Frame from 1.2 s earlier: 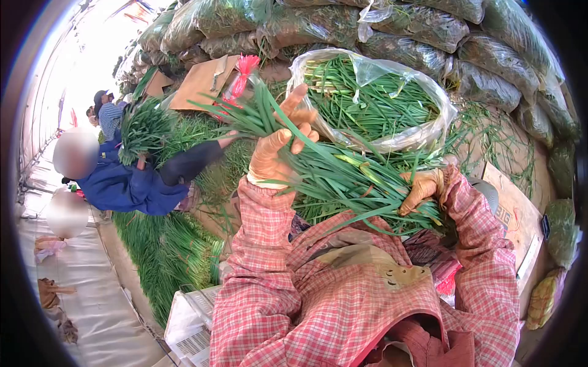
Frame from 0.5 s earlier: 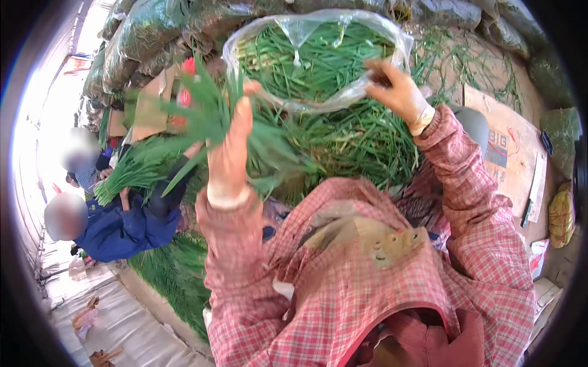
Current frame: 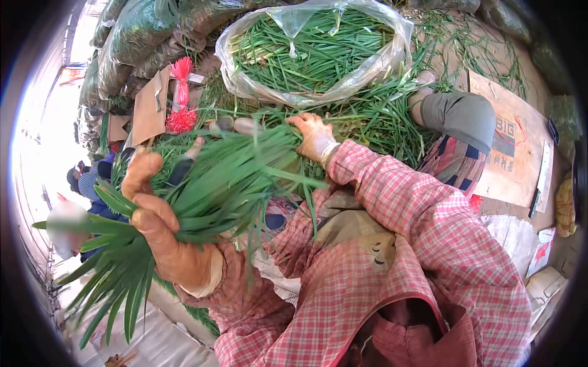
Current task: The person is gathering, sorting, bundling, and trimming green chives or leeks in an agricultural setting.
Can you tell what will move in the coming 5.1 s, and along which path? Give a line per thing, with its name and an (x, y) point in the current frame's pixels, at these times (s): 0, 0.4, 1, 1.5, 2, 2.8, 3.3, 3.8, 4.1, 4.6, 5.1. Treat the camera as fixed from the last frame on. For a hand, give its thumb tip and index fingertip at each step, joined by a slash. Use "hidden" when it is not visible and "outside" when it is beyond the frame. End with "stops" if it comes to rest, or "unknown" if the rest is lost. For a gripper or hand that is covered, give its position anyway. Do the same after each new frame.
bunch of green chives: (216, 188) (214, 210) (177, 200) (261, 182) (280, 210) (252, 210) (260, 204) (261, 210) (264, 206) (265, 215) (266, 213)
left hand: (125, 219)/(170, 211) (101, 263)/(126, 276) (60, 251)/(73, 250) (155, 226)/(166, 236) (194, 240)/(199, 233) (190, 264)/(196, 257) (215, 264)/(221, 260) (211, 270)/(219, 267) (214, 265)/(223, 265) (212, 258)/(217, 256) (219, 265)/(227, 256)
right hand: (297, 146)/(293, 117) (318, 153)/(323, 148) (173, 143)/(160, 129) (318, 135)/(294, 149) (338, 166)/(343, 180) (271, 152)/(276, 158) (390, 64)/(381, 70) (295, 179)/(300, 174) (393, 101)/(389, 98) (268, 186)/(277, 184) (324, 125)/(323, 110)

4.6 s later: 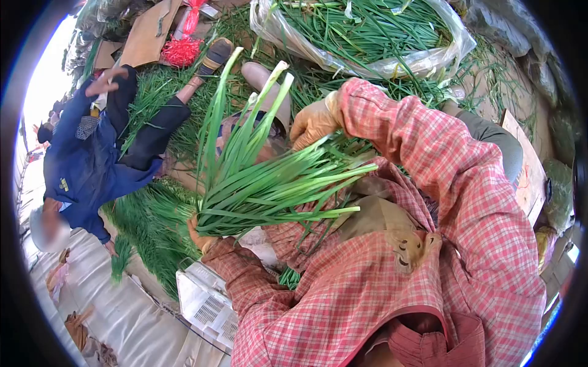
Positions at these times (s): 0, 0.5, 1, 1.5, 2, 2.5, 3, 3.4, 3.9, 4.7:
bunch of green chives: (257, 179) (260, 177) (258, 176) (255, 183) (255, 173) (252, 175) (252, 172) (254, 174) (265, 173) (212, 215)
left hand: (187, 220)/(194, 219) (196, 231)/(206, 221) (202, 233)/(212, 223) (199, 236)/(208, 226) (214, 227)/(221, 216) (214, 246)/(219, 234) (214, 243)/(221, 228) (211, 238)/(219, 224) (202, 244)/(209, 233) (106, 250)/(133, 259)
right hand: (293, 154)/(299, 153) (387, 106)/(387, 89) (445, 110)/(446, 105) (325, 163)/(322, 156) (400, 97)/(401, 87) (373, 285)/(368, 283) (331, 190)/(337, 175) (410, 138)/(418, 170) (363, 90)/(356, 73) (343, 128)/(343, 121)

